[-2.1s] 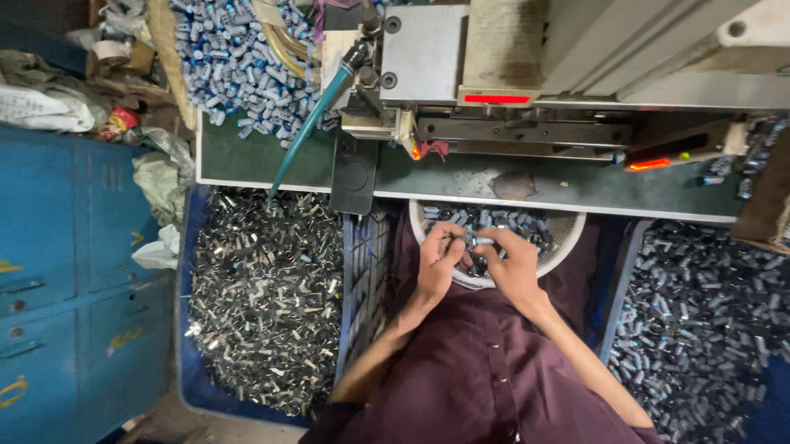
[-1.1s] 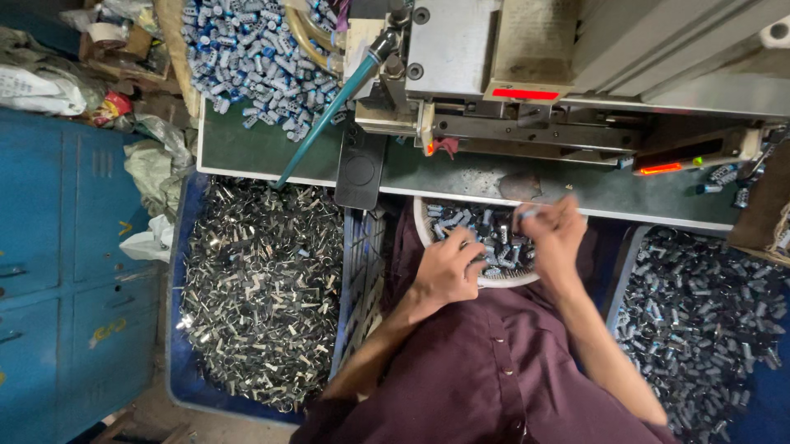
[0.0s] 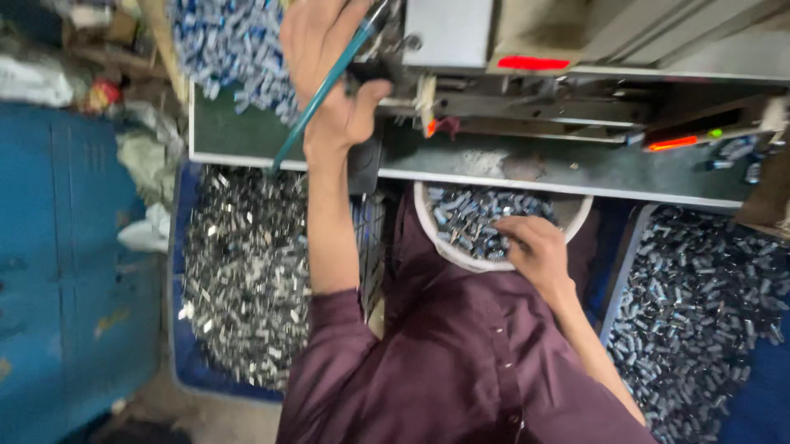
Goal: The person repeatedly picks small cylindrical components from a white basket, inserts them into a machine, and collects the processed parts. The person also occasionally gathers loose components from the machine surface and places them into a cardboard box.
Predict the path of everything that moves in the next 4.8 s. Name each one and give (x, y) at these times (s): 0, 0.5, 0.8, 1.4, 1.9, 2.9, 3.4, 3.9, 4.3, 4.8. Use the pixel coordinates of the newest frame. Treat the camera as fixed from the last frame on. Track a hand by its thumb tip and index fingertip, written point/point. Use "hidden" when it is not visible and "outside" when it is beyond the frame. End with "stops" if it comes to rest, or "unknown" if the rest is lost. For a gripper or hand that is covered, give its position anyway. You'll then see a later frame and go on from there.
small blue-grey cylindrical component: hidden hidden hidden hidden hidden hidden hidden (496, 227) (513, 226) (528, 225)
right hand: (512, 234)/(502, 224) (482, 228)/(475, 214) (488, 230)/(480, 210) (513, 234)/(509, 220) (525, 227)/(530, 218) (583, 97)/(589, 95) (589, 127)/(582, 118) (497, 238)/(503, 223) (518, 233)/(525, 224) (524, 230)/(546, 222)

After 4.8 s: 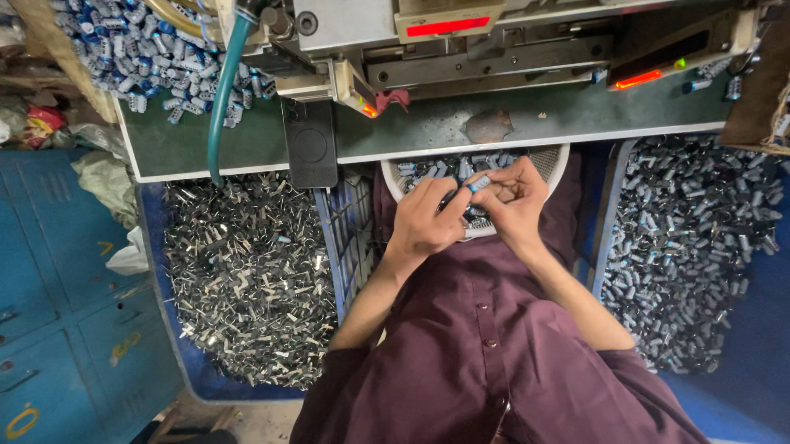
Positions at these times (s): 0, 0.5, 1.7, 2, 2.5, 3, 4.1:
small blue-grey cylindrical component: (478, 184) (518, 103) hidden hidden hidden hidden hidden
small blue-grey cylindrical component: hidden hidden (447, 187) (463, 194) (487, 172) hidden hidden
left hand: (454, 210)/(465, 189) (268, 250)/(240, 253) (450, 199)/(444, 185) (456, 202)/(447, 184) (454, 204)/(450, 198) (409, 200)/(422, 205) (428, 217)/(419, 213)
right hand: (477, 188)/(499, 176) (525, 108)/(539, 100) (480, 139)/(473, 129) (473, 185)/(470, 175) (484, 171)/(500, 162) (487, 31)/(476, 33) (430, 209)/(424, 195)

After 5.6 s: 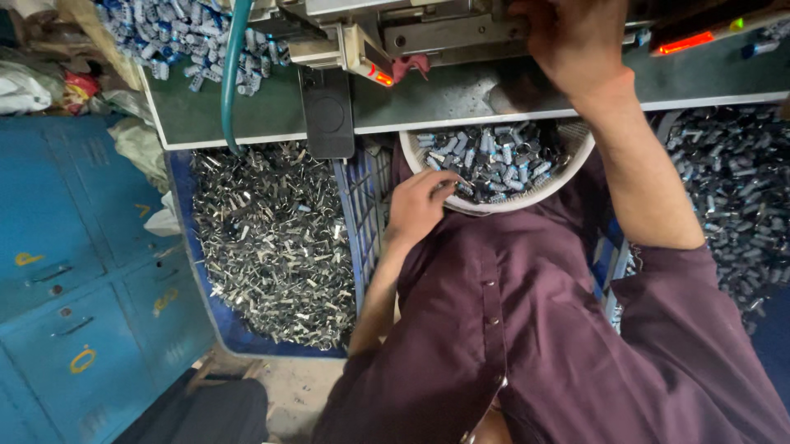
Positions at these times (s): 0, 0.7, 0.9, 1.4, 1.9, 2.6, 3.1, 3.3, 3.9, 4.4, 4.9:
small blue-grey cylindrical component: hidden hidden (476, 158) (478, 151) (534, 75) hidden hidden hidden hidden hidden hidden
small blue-grey cylindrical component: hidden hidden hidden hidden hidden hidden (486, 152) (468, 161) (547, 27) hidden hidden
left hand: (450, 187)/(452, 179) (471, 149)/(468, 146) (467, 157)/(468, 153) (456, 166)/(452, 152) (451, 166)/(455, 154) (456, 148)/(466, 165) (469, 163)/(462, 149) (458, 169)/(448, 159) (305, 192)/(338, 177) (477, 155)/(466, 147) (492, 175)/(488, 155)

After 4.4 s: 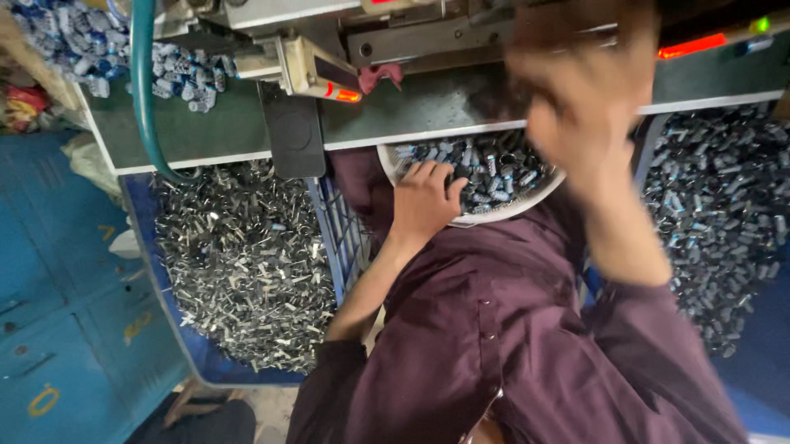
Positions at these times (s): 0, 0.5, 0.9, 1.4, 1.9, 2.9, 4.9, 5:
small blue-grey cylindrical component: hidden hidden (501, 186) (494, 178) outside hidden hidden hidden
left hand: (463, 179)/(451, 169) (478, 197)/(474, 177) (485, 195)/(479, 186) (462, 209)/(473, 198) (441, 205)/(441, 203) (454, 199)/(449, 189) (504, 170)/(496, 151) (503, 168)/(498, 161)
right hand: (547, 88)/(529, 78) (499, 187)/(492, 171) (511, 180)/(516, 177) (496, 176)/(513, 164) (538, 0)/outside (469, 191)/(468, 177) (540, 32)/(532, 30) (551, 83)/(544, 70)

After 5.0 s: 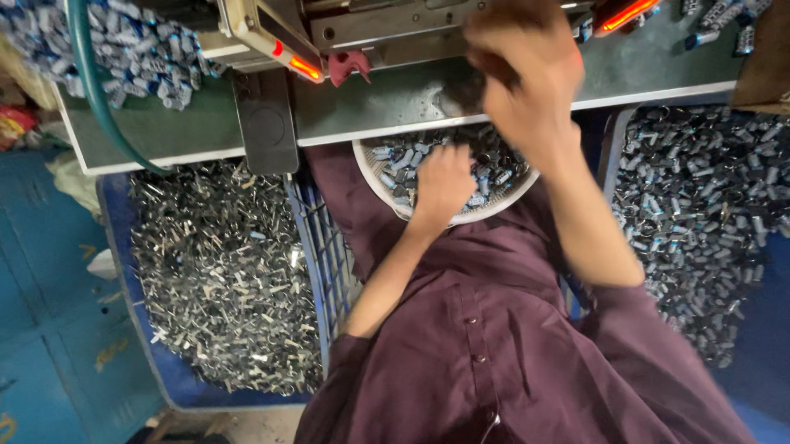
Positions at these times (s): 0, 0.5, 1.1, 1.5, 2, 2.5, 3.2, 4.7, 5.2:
small blue-grey cylindrical component: hidden (465, 193) (481, 184) (453, 184) hidden hidden hidden hidden hidden
small blue-grey cylindrical component: hidden hidden hidden hidden hidden hidden (456, 178) outside hidden
left hand: (470, 161)/(465, 154) (460, 199)/(468, 186) (469, 196)/(463, 183) (436, 192)/(433, 188) (401, 196)/(408, 191) (389, 191)/(413, 206) (437, 188)/(432, 181) (445, 166)/(456, 147) (440, 184)/(444, 170)
right hand: (496, 64)/(486, 51) (475, 194)/(477, 163) (478, 186)/(486, 173) (447, 181)/(469, 174) outside/(452, 5) (495, 5)/outside (457, 178)/(466, 168) (503, 151)/(486, 143) (478, 178)/(461, 168)

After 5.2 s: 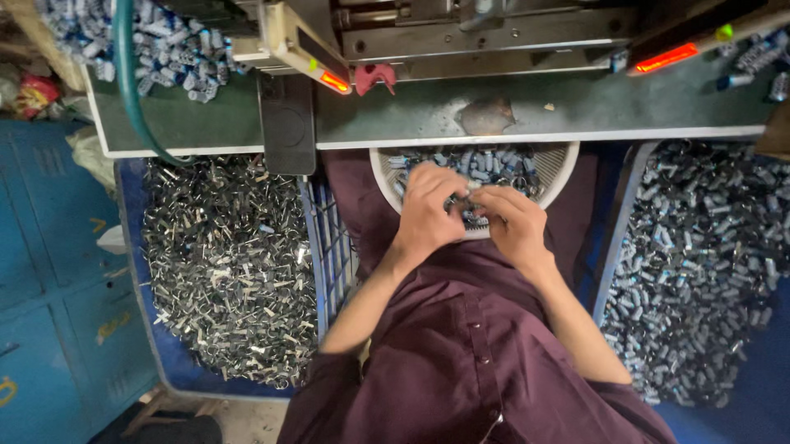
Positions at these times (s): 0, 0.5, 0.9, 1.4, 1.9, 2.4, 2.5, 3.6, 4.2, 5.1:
small blue-grey cylindrical component: (467, 203) (471, 205) (518, 79) (496, 6) outside hidden hidden hidden hidden hidden
small blue-grey cylindrical component: hidden hidden hidden hidden (401, 197) (405, 193) (414, 199) (500, 7) hidden hidden
left hand: (455, 206)/(460, 193) (456, 206)/(452, 202) (428, 199)/(425, 197) (403, 202)/(407, 200) (419, 205)/(399, 188) (423, 204)/(402, 187) (428, 208)/(409, 188) (428, 230)/(438, 237) (431, 230)/(430, 238) (451, 219)/(449, 211)
right hand: (493, 205)/(477, 193) (474, 205)/(488, 196) (533, 78)/(545, 79) (498, 15)/(505, 9) (520, 17)/(508, 3) (456, 206)/(457, 174) (452, 213)/(450, 189) (523, 14)/outside (442, 224)/(440, 206) (469, 207)/(471, 197)

